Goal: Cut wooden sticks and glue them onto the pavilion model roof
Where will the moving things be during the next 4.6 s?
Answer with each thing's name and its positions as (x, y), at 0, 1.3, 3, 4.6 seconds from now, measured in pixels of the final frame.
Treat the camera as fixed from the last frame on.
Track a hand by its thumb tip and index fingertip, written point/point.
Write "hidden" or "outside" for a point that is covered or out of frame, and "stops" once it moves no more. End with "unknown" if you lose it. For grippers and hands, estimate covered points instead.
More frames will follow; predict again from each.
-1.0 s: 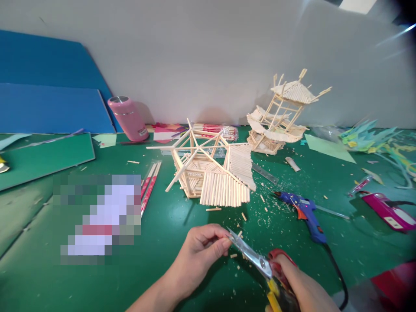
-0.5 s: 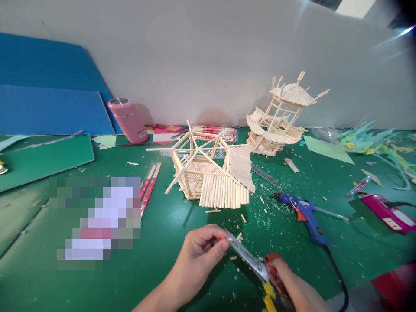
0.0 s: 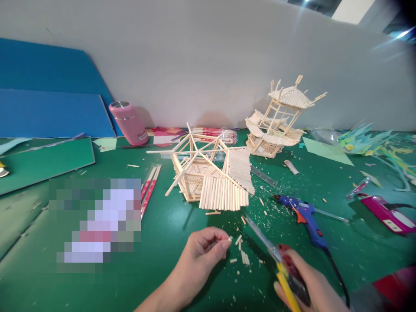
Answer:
red and yellow handled shears: (278, 258) (292, 235) (269, 262) (276, 256)
short wooden stick piece: (230, 239) (258, 251) (233, 232) (241, 237)
left hand: (231, 240)/(230, 248) (263, 250)/(264, 263) (235, 233)/(240, 239) (243, 242)/(246, 257)
right hand: (278, 272)/(276, 252) (262, 258)/(257, 258) (277, 263)/(272, 267) (281, 276)/(275, 254)

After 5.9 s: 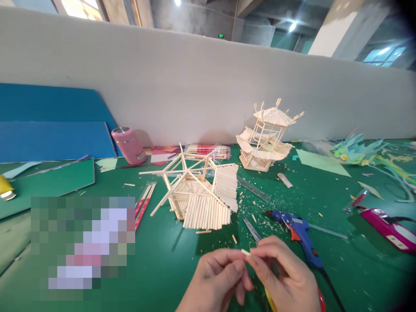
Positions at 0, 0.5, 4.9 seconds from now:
left hand: (247, 261)/(253, 267) (252, 258)/(256, 258) (244, 252)/(240, 260)

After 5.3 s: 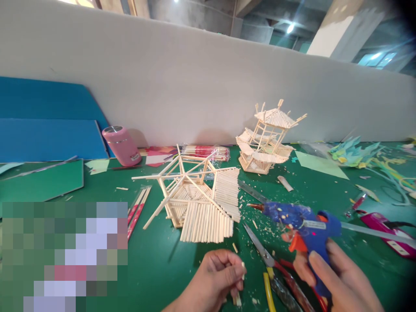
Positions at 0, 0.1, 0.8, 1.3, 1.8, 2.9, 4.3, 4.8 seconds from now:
short wooden stick piece: (243, 266) (243, 265) (240, 264) (240, 260) (235, 228) stops
blue hot glue gun: (309, 227) (313, 218) (306, 231) stops
left hand: (248, 268)/(243, 276) (247, 267)/(243, 273) (243, 261)/(242, 270) (240, 259)/(241, 270) (236, 255)/(237, 251) (232, 248)/(236, 244) (224, 236)/(223, 257) (224, 236)/(223, 255)
right hand: (307, 247)/(310, 262) (308, 239)/(309, 244) (269, 268)/(266, 253) (247, 268)/(243, 258) (241, 235)/(236, 225) (244, 237)/(241, 226) (240, 237)/(233, 230) (240, 236)/(234, 230)

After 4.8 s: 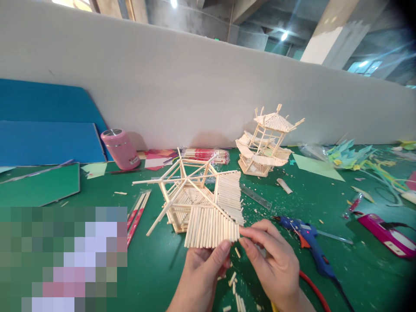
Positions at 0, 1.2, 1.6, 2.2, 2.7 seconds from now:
left hand: (230, 240)/(229, 260) (232, 241)/(229, 255) (235, 250)/(236, 254) unknown
right hand: (245, 241)/(239, 234) (245, 241)/(239, 234) (277, 239)/(273, 223) (288, 292)/(289, 271) (281, 292)/(282, 271)

